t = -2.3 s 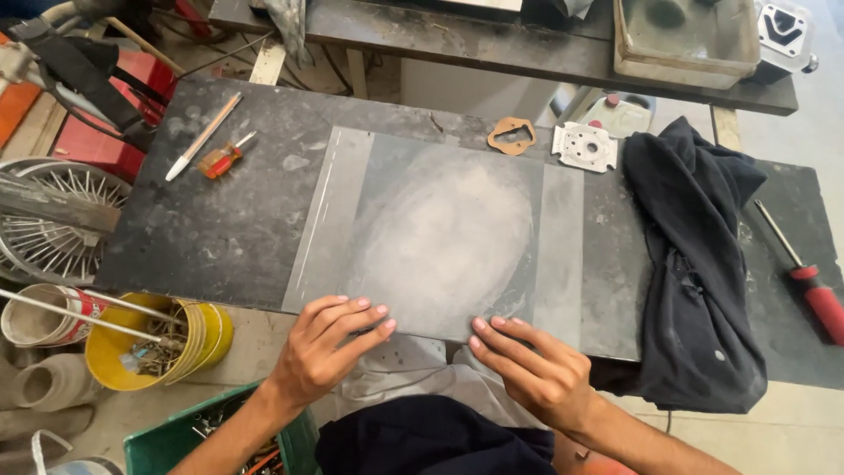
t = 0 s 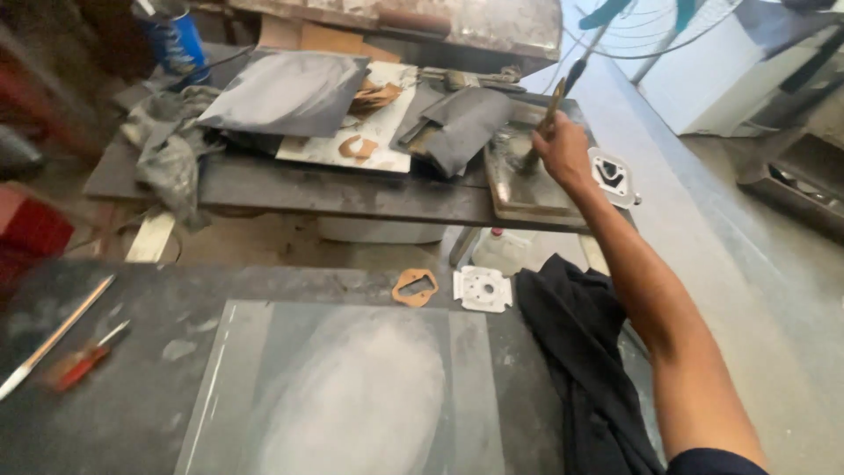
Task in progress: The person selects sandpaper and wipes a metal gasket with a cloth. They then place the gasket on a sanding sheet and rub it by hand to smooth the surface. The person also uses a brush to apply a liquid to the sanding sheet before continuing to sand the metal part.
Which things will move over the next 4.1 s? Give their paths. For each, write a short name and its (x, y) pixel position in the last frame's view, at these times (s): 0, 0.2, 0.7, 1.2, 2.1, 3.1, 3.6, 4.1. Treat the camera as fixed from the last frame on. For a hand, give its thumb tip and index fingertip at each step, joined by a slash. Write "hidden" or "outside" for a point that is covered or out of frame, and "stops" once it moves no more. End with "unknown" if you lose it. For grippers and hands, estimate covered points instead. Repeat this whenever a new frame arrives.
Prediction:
yellow-handled paintbrush: (547, 121) (574, 120) (455, 327) (462, 346) (376, 407) (401, 402) (376, 397) (523, 277)
left hand: outside/(195, 459) outside outside outside stops
right hand: (536, 133)/(542, 127) (553, 125)/(564, 128) (377, 390)/(379, 361) (386, 411)/(386, 381) (353, 430)/(344, 428) (396, 414)/(376, 430) (381, 412)/(361, 429) (457, 329)/(457, 305)

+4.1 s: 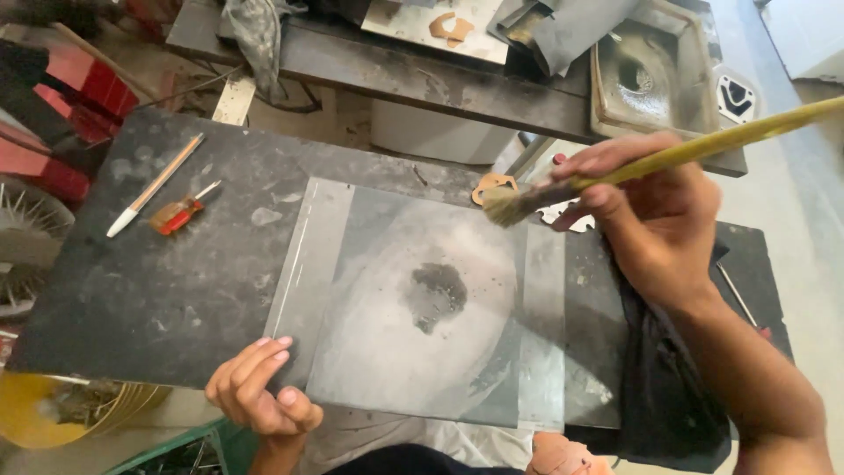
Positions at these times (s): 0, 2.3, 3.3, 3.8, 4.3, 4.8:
yellow-handled paintbrush: (659, 160) (699, 85) stops
dark navy cloth: (666, 350) outside (455, 474) (437, 444) stops
square metal plate with holes: (567, 214) (567, 214) (567, 214) (572, 197) (592, 210) (457, 275)
left hand: (282, 387)/(281, 355) outside (372, 472)/(374, 424) unknown
right hand: (587, 196)/(586, 174) outside outside/(537, 465) (584, 224)/(561, 172) (627, 219)/(574, 168) (457, 261)/(460, 248)

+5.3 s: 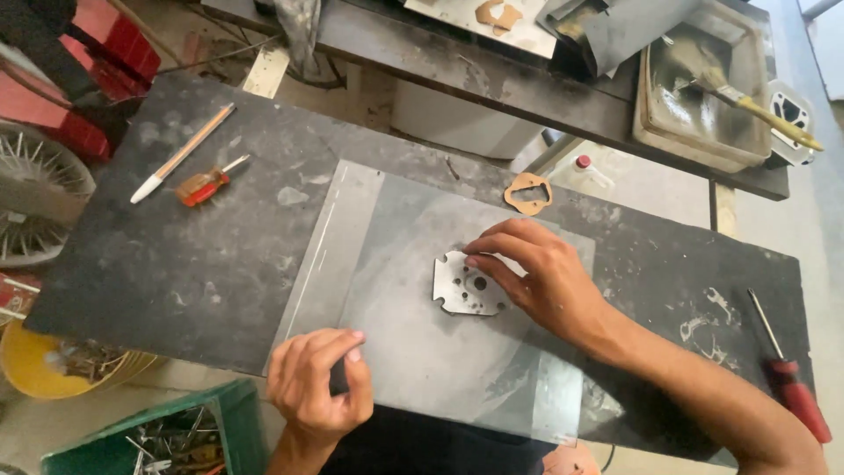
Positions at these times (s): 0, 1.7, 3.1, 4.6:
square metal plate with holes: (470, 282) (464, 278) (464, 278) (434, 300)
right hand: (473, 268)/(468, 255) (571, 287)/(561, 285) unknown

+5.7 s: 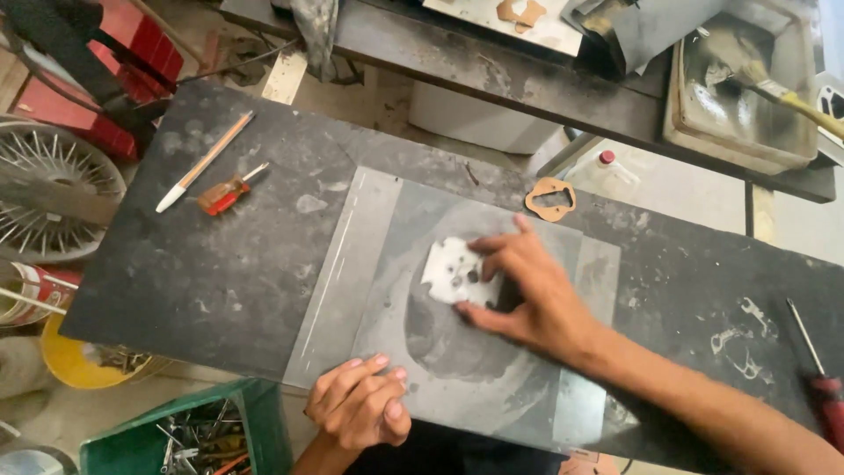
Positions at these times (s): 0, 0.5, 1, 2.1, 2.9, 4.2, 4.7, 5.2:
square metal plate with holes: (462, 273) (454, 335) (499, 290) (500, 271) (469, 261) (487, 296) stops
right hand: (466, 319)/(490, 287) (463, 363)/(498, 335) (492, 336)/(518, 298) (492, 322)/(527, 289) (473, 307)/(510, 279) (485, 336)/(514, 300) (485, 345)/(454, 294) (496, 346)/(488, 303)

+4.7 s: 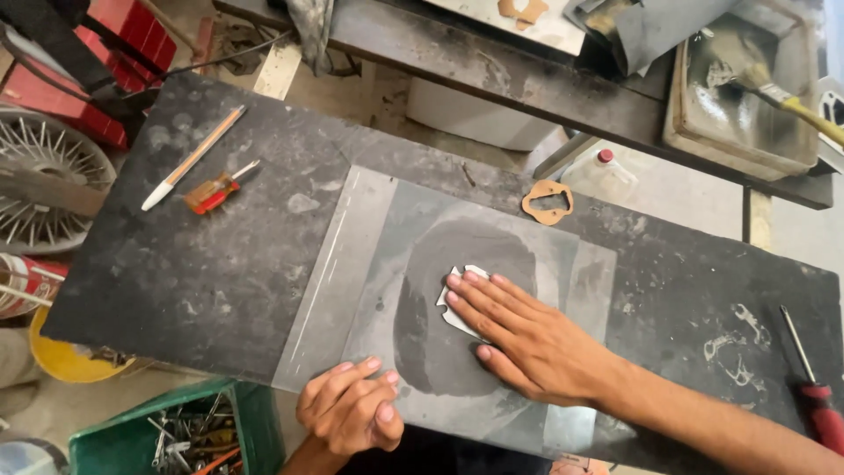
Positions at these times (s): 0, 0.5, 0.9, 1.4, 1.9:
square metal plate with holes: (475, 302) (478, 300) (476, 300) (474, 284) (470, 257)
right hand: (480, 351)/(449, 298) (491, 351)/(484, 308) (477, 339)/(471, 303) (469, 328)/(467, 295) (468, 310)/(462, 280)

